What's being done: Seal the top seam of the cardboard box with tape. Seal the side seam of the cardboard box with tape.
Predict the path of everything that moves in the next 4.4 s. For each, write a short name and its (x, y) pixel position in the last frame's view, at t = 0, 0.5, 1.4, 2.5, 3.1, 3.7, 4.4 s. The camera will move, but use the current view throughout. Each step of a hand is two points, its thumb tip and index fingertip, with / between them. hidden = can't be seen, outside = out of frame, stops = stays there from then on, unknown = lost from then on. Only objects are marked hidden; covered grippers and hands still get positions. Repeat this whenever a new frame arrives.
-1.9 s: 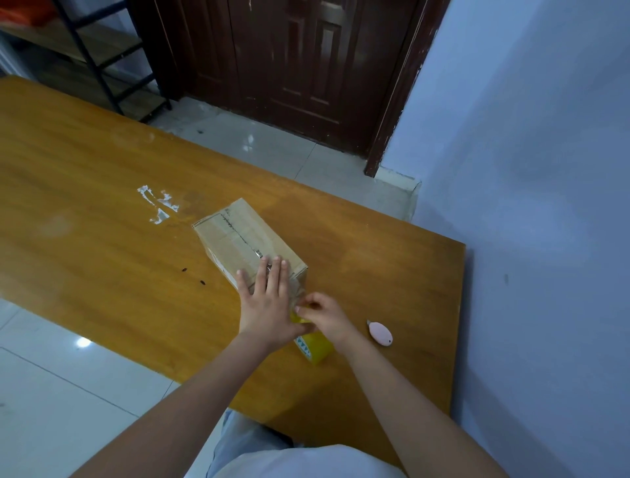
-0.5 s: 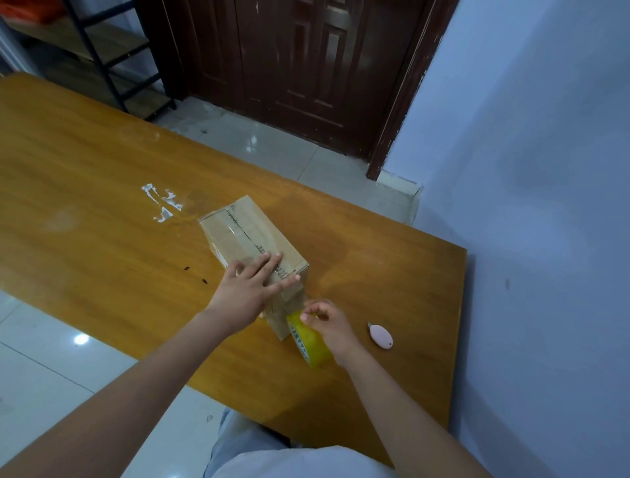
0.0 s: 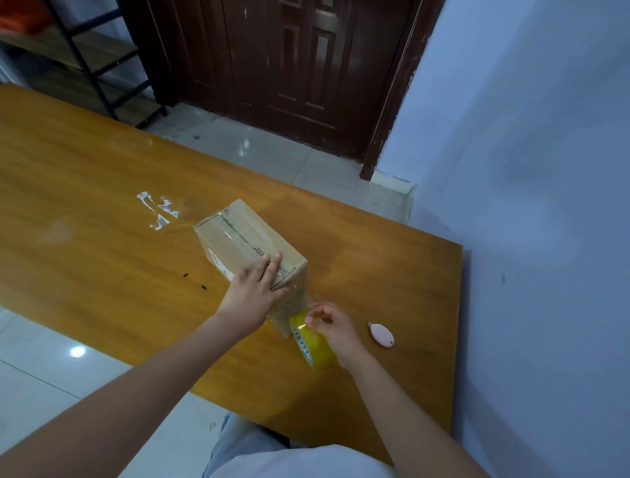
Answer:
brown cardboard box: (252, 255) (238, 260) (244, 279) stops
yellow tape roll: (312, 341) (313, 338) (323, 298) (290, 243) (297, 285) (293, 302) (294, 313)
left hand: (268, 299)/(297, 278) (282, 303)/(293, 265) (341, 253)/(328, 256) (300, 212)/(290, 215) (298, 215)/(291, 222) (301, 233)/(295, 240) (303, 241)/(299, 247)
right hand: (303, 320)/(305, 320) (310, 315)/(313, 316) (326, 261)/(331, 261) (294, 210)/(300, 229) (293, 230)/(310, 263) (298, 277)/(298, 296) (301, 288)/(296, 303)

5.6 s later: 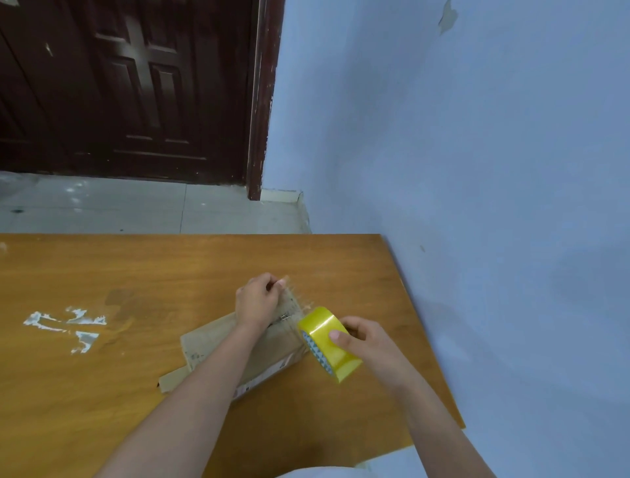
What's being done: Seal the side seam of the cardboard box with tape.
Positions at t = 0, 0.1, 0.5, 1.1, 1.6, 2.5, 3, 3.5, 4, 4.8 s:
yellow tape roll: (330, 344) (332, 343) (334, 349) (336, 355) (343, 365) (340, 361) (338, 365) (340, 365) (336, 366) (334, 364)
left hand: (280, 279)/(277, 292) (284, 282)/(281, 293) (282, 283)/(280, 295) (280, 282)/(278, 295) (288, 269)/(284, 280) (287, 271)/(282, 282) (288, 269)/(281, 283) (286, 269)/(280, 282) (284, 272)/(281, 284) (281, 273)/(278, 285)
right hand: (325, 332)/(324, 340) (325, 342)/(324, 336) (320, 329)/(332, 339) (320, 324)/(326, 336) (328, 341)/(332, 350) (336, 330)/(332, 336) (334, 332)/(332, 341) (332, 337)/(331, 345) stops

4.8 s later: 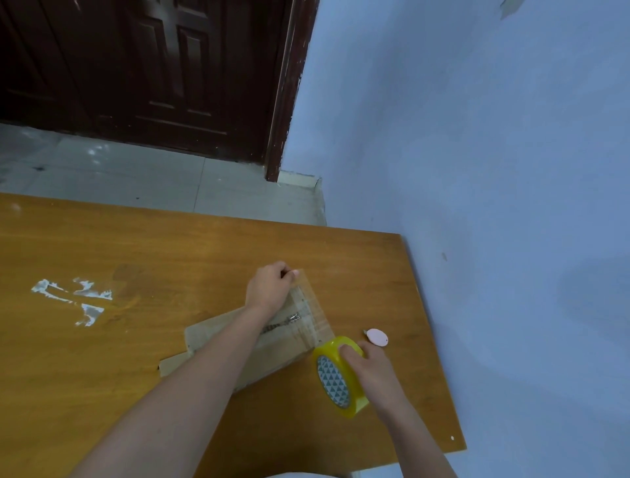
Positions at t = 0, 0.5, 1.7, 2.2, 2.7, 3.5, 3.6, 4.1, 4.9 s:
yellow tape roll: (342, 376) (338, 374) (338, 375) (337, 372) (341, 358) (345, 381) (344, 380) (342, 376) (336, 377)
right hand: (338, 344)/(335, 354) (331, 344)/(331, 358) (331, 343)/(331, 354) (332, 340)/(330, 348) (319, 368)/(331, 365) (340, 360)/(341, 372) (340, 356)/(341, 370) (338, 354)/(337, 366) (332, 354)/(329, 362)

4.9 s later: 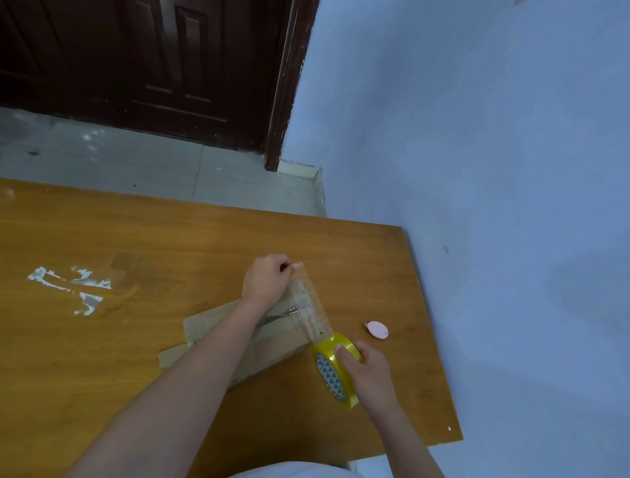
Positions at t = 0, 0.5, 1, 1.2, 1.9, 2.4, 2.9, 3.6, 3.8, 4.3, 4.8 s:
brown cardboard box: (248, 331) (248, 331) (249, 332) (251, 331) (230, 314) stops
yellow tape roll: (339, 370) (334, 367) (331, 367) (331, 366) (305, 351) (303, 352) (298, 370) (300, 377) (300, 375) (300, 380) (301, 384)
left hand: (298, 262)/(290, 275) (293, 267)/(288, 279) (293, 278)/(281, 283) (279, 280)/(272, 283) (282, 281)/(279, 264) (287, 296)/(280, 276) (288, 301)/(282, 281) (285, 305)/(284, 300) (292, 306)/(285, 304) (313, 352)/(295, 293) (313, 349)/(293, 293)
right hand: (335, 347)/(331, 354) (328, 345)/(327, 356) (325, 343)/(327, 343) (325, 344)/(326, 349) (299, 338)/(305, 352) (303, 340)/(296, 337) (298, 345)/(293, 356) (302, 363)/(293, 363) (302, 372)/(293, 376) (298, 356)/(301, 374) (299, 354)/(304, 384)

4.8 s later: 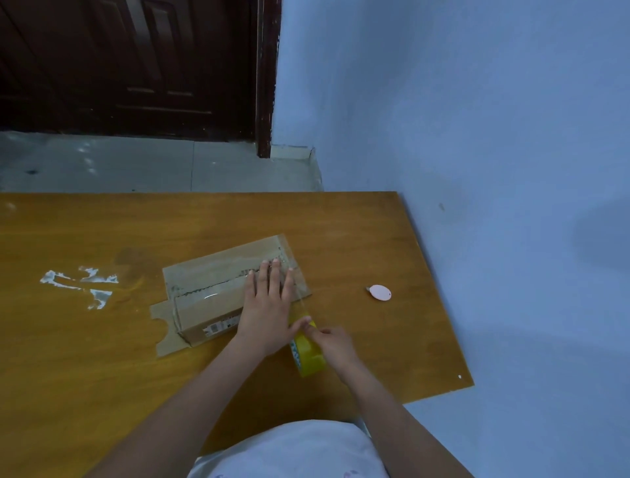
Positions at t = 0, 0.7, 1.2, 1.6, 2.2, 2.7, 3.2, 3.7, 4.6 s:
small pink oval cutter: (380, 293) (380, 293) (380, 293) (379, 288) (355, 288) (341, 324) (317, 309) (312, 305) (337, 313)
right hand: (302, 320)/(310, 348) (302, 325)/(322, 346) (301, 322)/(320, 344) (370, 289)/(390, 279) (348, 290)/(349, 280) (338, 316)/(331, 329) (305, 313)/(309, 304) (300, 307)/(305, 299) (331, 312)/(342, 305)

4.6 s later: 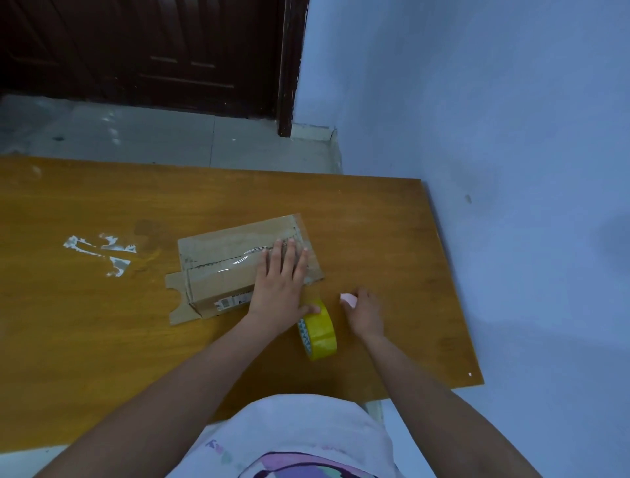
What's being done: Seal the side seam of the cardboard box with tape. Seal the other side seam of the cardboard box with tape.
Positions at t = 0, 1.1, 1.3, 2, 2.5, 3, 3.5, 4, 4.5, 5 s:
brown cardboard box: (242, 266) (243, 265) (243, 266) (242, 266) (236, 263) (223, 253) stops
yellow tape roll: (317, 331) (317, 337) (316, 335) (316, 336) (316, 330) (341, 330) (340, 325) (339, 319) (342, 312) (349, 307)
left hand: (324, 305)/(302, 243) (312, 298)/(304, 245) (309, 273)/(304, 249) (296, 282)/(297, 254) (280, 291)/(289, 261) (325, 295)/(322, 279) (333, 278)/(325, 281) (330, 275)/(327, 280) (330, 266)/(327, 277) (331, 268)/(330, 274)
right hand: (343, 298)/(355, 292) (307, 297)/(308, 292) (306, 299)/(307, 294) (311, 303)/(308, 300) (324, 299)/(326, 295) (333, 294)/(331, 290) (334, 281)/(330, 278) (339, 275)/(334, 269) (355, 268)/(355, 275) (348, 290)/(349, 311)

